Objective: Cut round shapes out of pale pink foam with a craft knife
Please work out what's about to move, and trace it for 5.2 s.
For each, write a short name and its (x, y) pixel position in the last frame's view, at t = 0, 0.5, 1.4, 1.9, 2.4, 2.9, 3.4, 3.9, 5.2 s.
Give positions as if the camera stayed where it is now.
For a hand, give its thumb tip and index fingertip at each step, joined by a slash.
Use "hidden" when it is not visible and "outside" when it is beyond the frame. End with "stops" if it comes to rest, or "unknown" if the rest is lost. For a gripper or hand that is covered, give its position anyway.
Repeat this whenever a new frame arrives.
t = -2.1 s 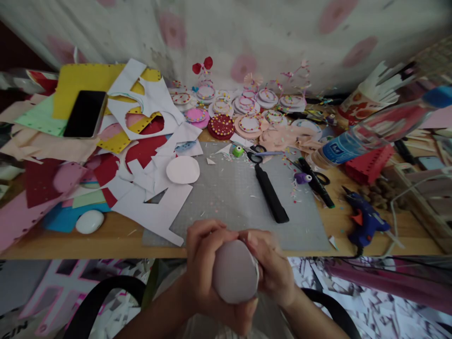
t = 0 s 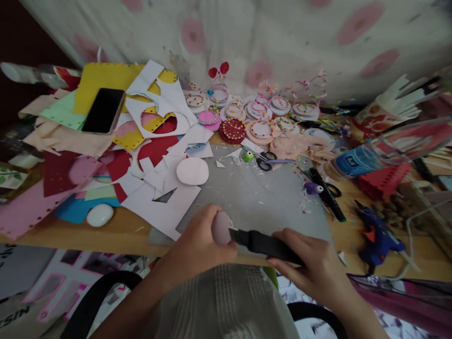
pale pink foam disc: (222, 229) (225, 234) (227, 237) (225, 235) (228, 241) (217, 224) (224, 226) (227, 228) (218, 227)
black craft knife: (267, 245) (270, 252) (271, 254) (270, 252) (285, 212) (272, 208) (256, 250) (263, 243) (256, 243)
left hand: (228, 242)/(225, 222) (224, 251)/(228, 226) (223, 254)/(232, 226) (222, 254)/(230, 222) (228, 217)/(250, 221) (227, 250)/(237, 220) (225, 247)/(232, 223) (223, 249)/(234, 227) (219, 243)/(228, 218)
right hand: (269, 254)/(271, 241) (270, 265)/(272, 249) (272, 267)/(274, 252) (273, 262)/(274, 246) (281, 221)/(281, 232) (271, 219)/(267, 222) (257, 263)/(257, 249) (267, 251)/(267, 236) (258, 252)/(260, 239)

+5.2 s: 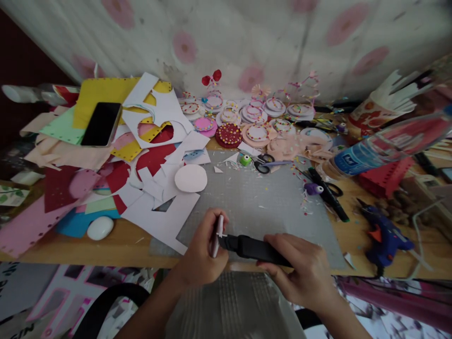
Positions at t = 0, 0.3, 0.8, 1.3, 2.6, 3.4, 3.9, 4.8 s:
pale pink foam disc: (218, 235) (214, 230) (203, 220) (214, 211) (218, 173) (215, 173) (216, 173) (218, 178)
black craft knife: (257, 250) (250, 242) (275, 210) (288, 205) (265, 159) (250, 186) stops
left hand: (220, 251)/(227, 225) (224, 249)/(229, 227) (212, 219)/(207, 217) (213, 202)/(207, 203) (223, 169)/(221, 163) (218, 161)/(216, 163) (220, 162)/(218, 164) (221, 166)/(220, 168)
right hand: (259, 259)/(261, 245) (256, 242)/(258, 233) (270, 219)/(275, 230) (279, 214)/(274, 209) (260, 174)/(261, 160) (247, 190)/(247, 182) stops

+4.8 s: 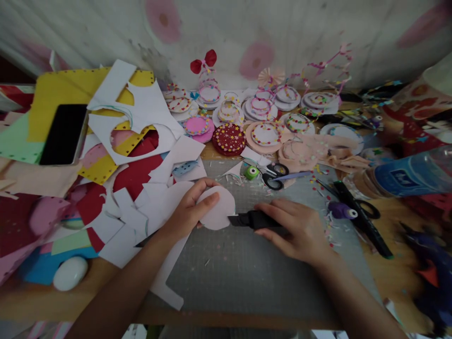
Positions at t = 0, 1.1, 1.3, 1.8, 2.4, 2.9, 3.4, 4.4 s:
pale pink foam disc: (216, 208) (214, 214) (219, 221) (235, 223) (229, 227) (232, 236) (232, 241) (238, 250)
black craft knife: (261, 220) (265, 211) (278, 198) (267, 223) (259, 226) (250, 242) (258, 229) (256, 220)
left hand: (220, 194)/(219, 191) (217, 195)/(220, 199) (222, 204)/(226, 199) (236, 258)/(244, 197) (237, 264)/(248, 215) (234, 285)/(257, 234) (230, 293)/(250, 245) (231, 306)/(249, 254)
right hand: (257, 227)/(256, 209) (260, 215)/(260, 200) (270, 202)/(268, 196) (245, 224)/(246, 220) (258, 236)/(254, 223) (250, 258)/(245, 228) (253, 240)/(254, 221) (250, 232)/(255, 218)

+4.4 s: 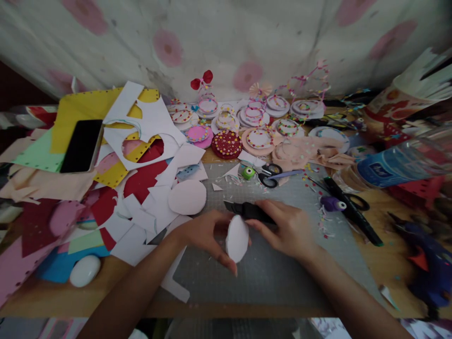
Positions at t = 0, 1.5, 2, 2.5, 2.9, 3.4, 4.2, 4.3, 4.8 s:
pale pink foam disc: (237, 238) (231, 222) (236, 234) (227, 210) (227, 209) (224, 211) (228, 212) (229, 213) (230, 223)
black craft knife: (253, 213) (252, 228) (272, 194) (259, 207) (257, 213) (257, 212) (246, 227) (246, 227) (247, 217)
left hand: (232, 284)/(248, 242) (232, 262)/(246, 217) (233, 275)/(248, 221) (237, 231)/(240, 203) (237, 234)/(239, 200) (232, 241)/(228, 207) (236, 246)/(246, 203) (235, 247)/(247, 205) (234, 254)/(245, 215)
right hand: (247, 223)/(252, 212) (249, 240)/(249, 221) (263, 201)/(266, 197) (255, 212)/(257, 207) (254, 220)/(255, 211) (254, 218)/(256, 208) (244, 236)/(242, 219) (243, 237)/(242, 220) (244, 223)/(247, 212)

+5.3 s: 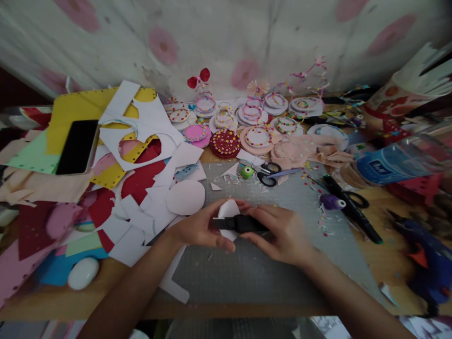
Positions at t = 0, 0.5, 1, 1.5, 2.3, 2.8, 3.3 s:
pale pink foam disc: (229, 219) (229, 216) (230, 217) (229, 213) (229, 206) stops
black craft knife: (244, 224) (243, 222) (245, 222) (244, 224) (247, 218) (266, 199) (250, 216)
left hand: (234, 253)/(246, 205) (235, 252)/(247, 205) (236, 256)/(246, 201) (241, 250)/(241, 201) (241, 237)/(240, 195) (239, 242)/(239, 193) (240, 234)/(241, 197)
right hand: (242, 236)/(243, 217) (241, 227)/(245, 214) (244, 231)/(245, 215) (242, 233)/(244, 218) (243, 227)/(246, 213) (260, 203)/(263, 195) (247, 226)/(248, 210)

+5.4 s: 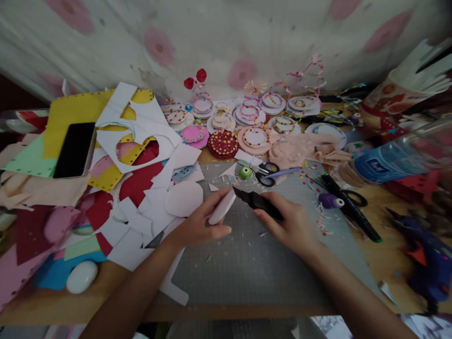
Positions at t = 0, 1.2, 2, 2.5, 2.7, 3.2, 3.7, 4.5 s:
black craft knife: (260, 203) (255, 213) (251, 218) (249, 223) (250, 218) (274, 192) (251, 223) (250, 223)
left hand: (231, 230)/(235, 197) (232, 229)/(225, 214) (227, 227)/(225, 211) (228, 232)/(226, 215) (226, 230)/(224, 213) (226, 239)/(224, 220) (226, 238)/(226, 220) (226, 233)/(224, 216)
right hand: (255, 209)/(255, 201) (251, 222)/(255, 207) (247, 228)/(252, 212) (248, 232)/(251, 215) (248, 227)/(253, 210) (265, 198)/(269, 190) (251, 232)/(252, 214) (249, 232)/(250, 215)

